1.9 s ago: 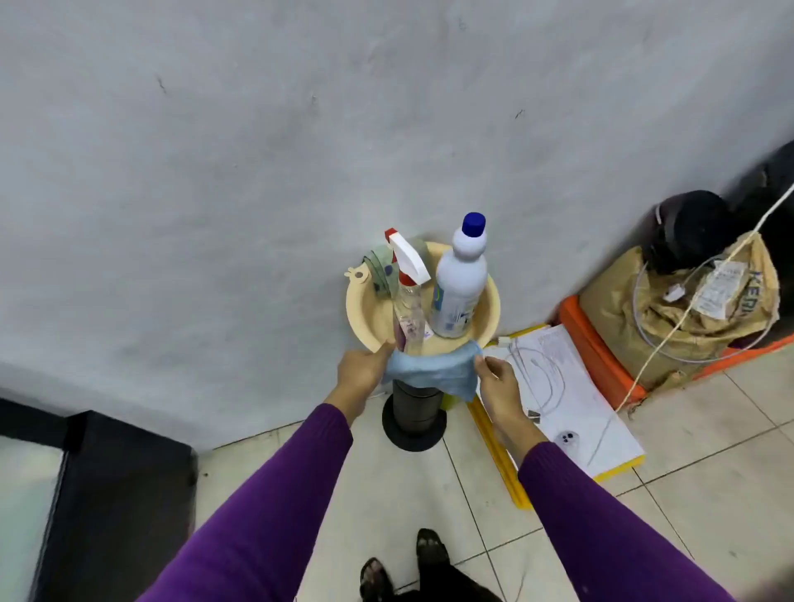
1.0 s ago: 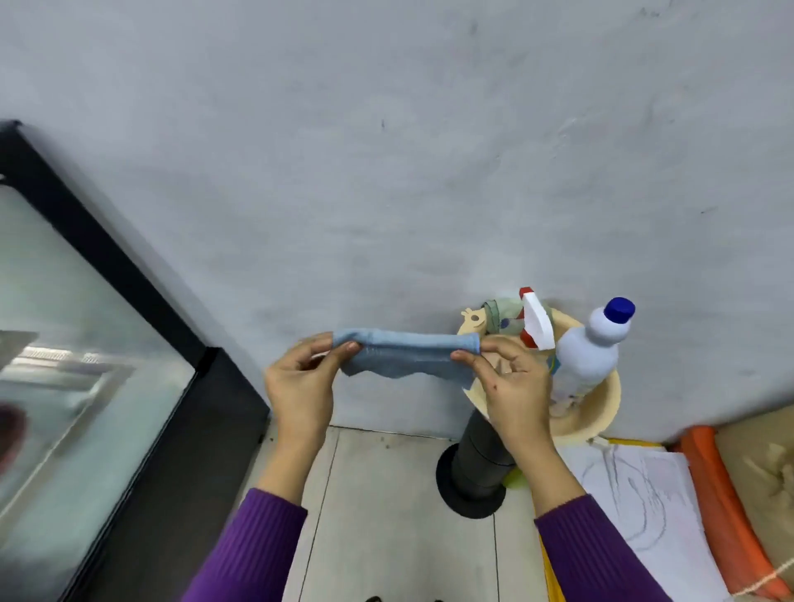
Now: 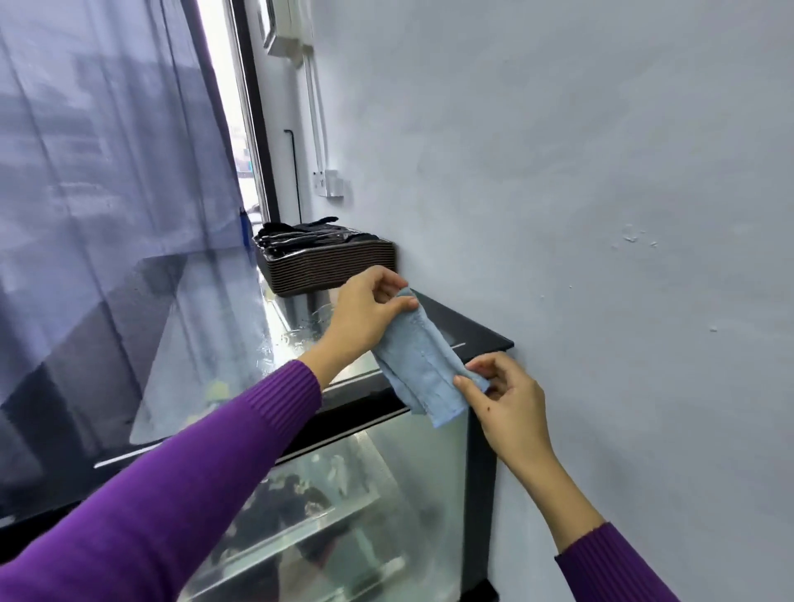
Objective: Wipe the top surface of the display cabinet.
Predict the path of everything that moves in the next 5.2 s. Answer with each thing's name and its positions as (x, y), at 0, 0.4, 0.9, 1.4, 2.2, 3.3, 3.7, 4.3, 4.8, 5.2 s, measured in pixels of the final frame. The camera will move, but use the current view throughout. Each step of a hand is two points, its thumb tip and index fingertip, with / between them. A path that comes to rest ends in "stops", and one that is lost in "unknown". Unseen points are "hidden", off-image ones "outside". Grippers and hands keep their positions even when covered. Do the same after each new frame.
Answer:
light blue rag: (422, 360) (430, 318) (404, 308) (424, 312) (346, 306) (301, 319) (317, 308) (368, 342) (335, 358) (284, 353)
left hand: (415, 299)/(405, 285) (427, 287)/(419, 277) (261, 323)/(257, 328) (212, 357)/(193, 348) (189, 345)/(176, 336) (132, 347)/(108, 344) (135, 347)/(110, 346) (82, 424)/(87, 407) (84, 429)/(75, 406) (45, 432)/(29, 413)
right hand: (456, 376)/(464, 371) (457, 312)/(459, 304) (406, 314)/(403, 299) (426, 323)/(416, 308) (348, 318)/(344, 301) (309, 327)/(300, 312) (314, 323)/(314, 308) (378, 356)/(364, 337) (347, 369)/(333, 350) (281, 372)/(282, 351)

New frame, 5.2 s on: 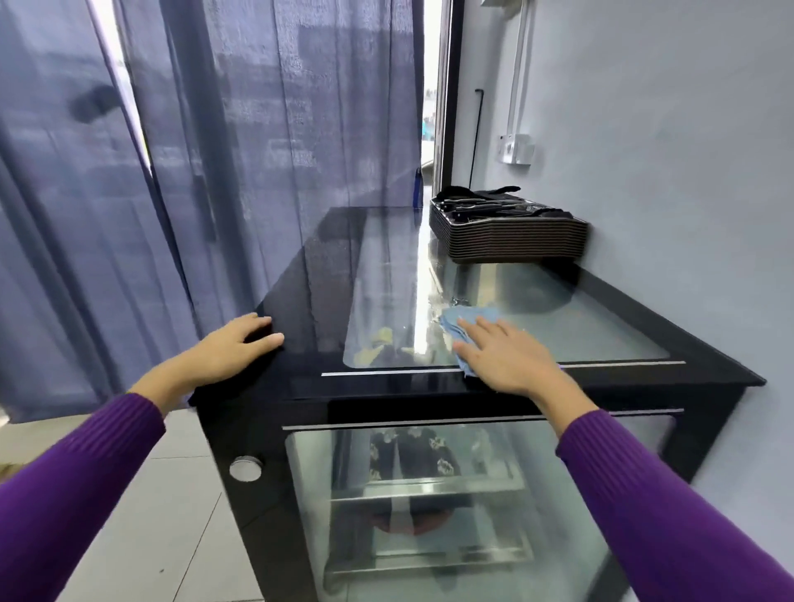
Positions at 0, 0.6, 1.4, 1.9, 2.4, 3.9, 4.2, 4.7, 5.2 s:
light blue rag: (464, 325) (384, 347) (469, 308) (433, 317) (415, 318) (279, 297) (352, 287) (365, 284) (423, 284)
left hand: (283, 340)/(272, 321) (278, 334)/(274, 321) (298, 304)/(308, 296) (321, 278)/(338, 272) (323, 279)/(341, 271) (320, 264)/(345, 262) (356, 238)/(360, 241) (396, 242)/(412, 242) (413, 243)/(426, 244)
right hand: (461, 343)/(460, 322) (381, 367)/(383, 338) (470, 318)/(485, 303) (426, 327)/(442, 332) (402, 325)/(434, 313) (253, 296)/(301, 298) (337, 288)/(364, 292) (350, 286)/(379, 284) (408, 286)/(437, 285)

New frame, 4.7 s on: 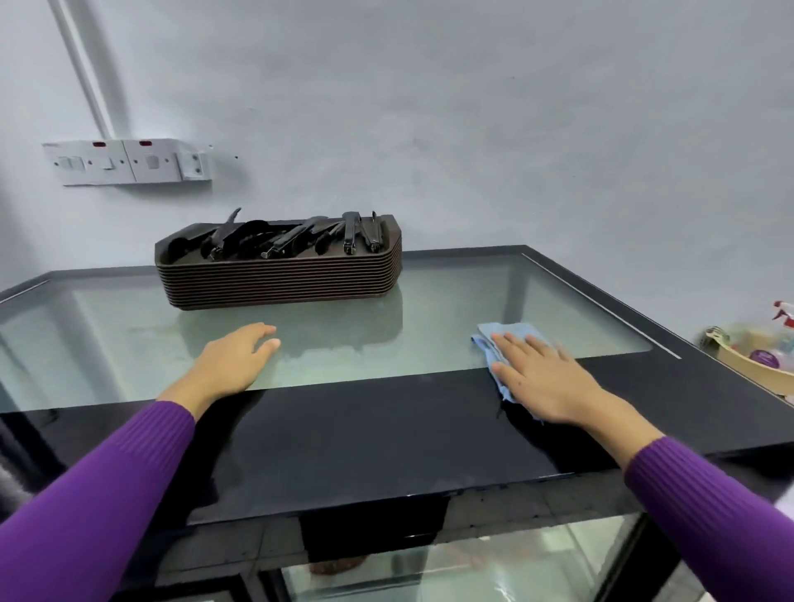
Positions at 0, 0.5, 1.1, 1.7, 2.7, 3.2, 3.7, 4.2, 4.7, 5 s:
light blue rag: (501, 344) (488, 305) (427, 294) (376, 319) (367, 385) (346, 394) (268, 389) (270, 359) (275, 330) (203, 368)
left hand: (274, 340)/(273, 327) (293, 322)/(291, 315) (291, 319)/(290, 312) (293, 322)/(292, 311) (142, 421)/(163, 391) (14, 467)/(67, 419) (22, 465)/(67, 416) outside/(18, 405) (74, 343)/(92, 328) (76, 343)/(94, 326)
right hand: (500, 363)/(499, 332) (467, 324)/(477, 301) (423, 306)/(426, 287) (375, 335)/(372, 310) (362, 410)/(374, 380) (329, 428)/(351, 393) (251, 416)/(269, 381) (238, 394)/(272, 363) (256, 346)/(286, 336) (189, 379)/(229, 347)

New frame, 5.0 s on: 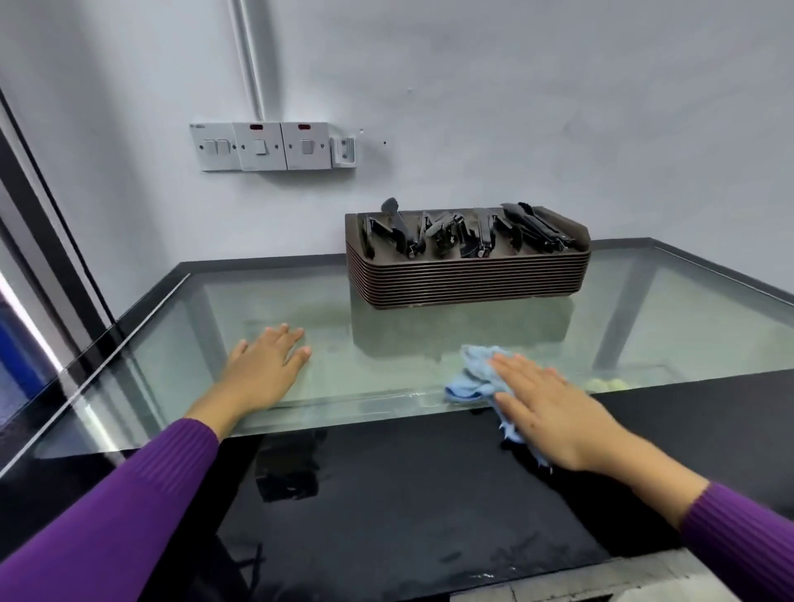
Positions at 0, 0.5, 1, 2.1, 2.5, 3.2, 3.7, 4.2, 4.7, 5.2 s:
light blue rag: (484, 377) (436, 346) (382, 354) (329, 471) (298, 462) (304, 307) (294, 264) (268, 263) (249, 266) (214, 302)
left hand: (307, 347)/(302, 327) (280, 348)/(280, 337) (254, 341)/(253, 321) (120, 520)/(183, 438) (121, 520)/(159, 461) (178, 331)/(179, 320) (177, 304)/(145, 294) (178, 304)/(145, 295) (175, 306)/(146, 295) (126, 341)/(128, 332)
right hand: (494, 391)/(489, 354) (449, 355)/(448, 341) (394, 370)/(385, 341) (343, 506)/(327, 446) (300, 504)/(302, 439) (304, 321)/(306, 302) (285, 276)/(294, 262) (265, 271)/(277, 259) (256, 272)/(260, 260) (230, 306)/(213, 296)

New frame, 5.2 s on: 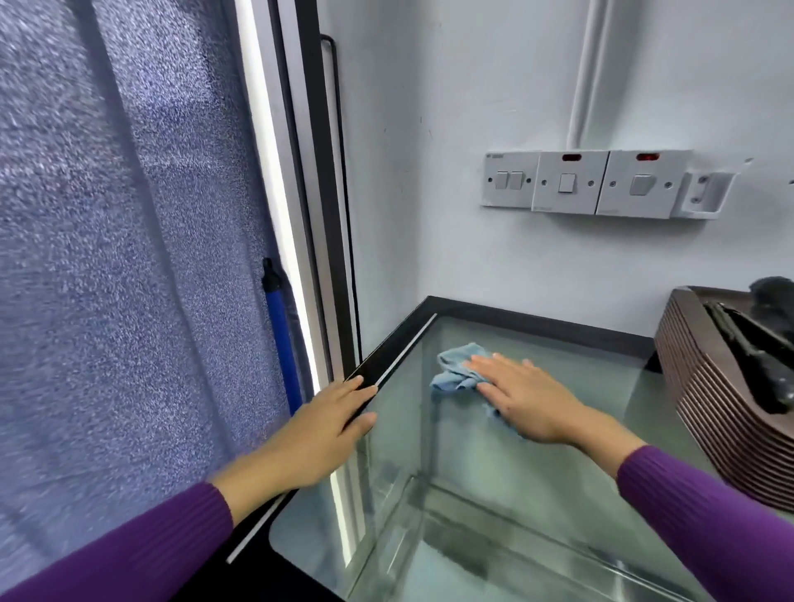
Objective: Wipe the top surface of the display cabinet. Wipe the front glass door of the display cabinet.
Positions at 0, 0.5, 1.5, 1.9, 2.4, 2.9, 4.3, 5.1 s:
light blue rag: (462, 370) (503, 391) (406, 508) (433, 487) outside outside outside outside
left hand: (374, 415)/(374, 382) (346, 485)/(362, 429) outside/(313, 541) outside/(285, 543) outside/(203, 566) outside/(190, 546) outside outside
right hand: (480, 383)/(462, 360) (523, 407)/(511, 378) (422, 563)/(414, 484) (416, 533)/(436, 473) outside outside outside outside

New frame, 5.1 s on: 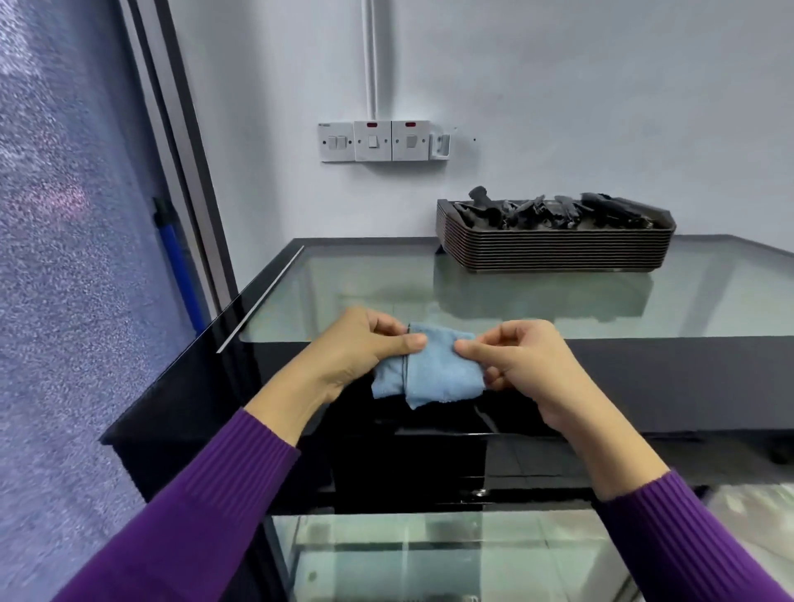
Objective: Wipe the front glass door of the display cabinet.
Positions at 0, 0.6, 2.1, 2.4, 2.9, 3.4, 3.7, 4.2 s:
light blue rag: (431, 367) (428, 397) outside (464, 597) (357, 565) (365, 594) outside outside
left hand: (426, 343)/(419, 346) (428, 379)/(424, 346) outside outside/(458, 589) (376, 567)/(370, 553) (396, 601)/(376, 571) outside/(315, 592) outside
right hand: (456, 345)/(472, 357) (458, 381)/(468, 355) outside/(478, 569) outside/(504, 596) (563, 588)/(602, 556) outside/(624, 580) outside/(619, 577) outside/(614, 597)

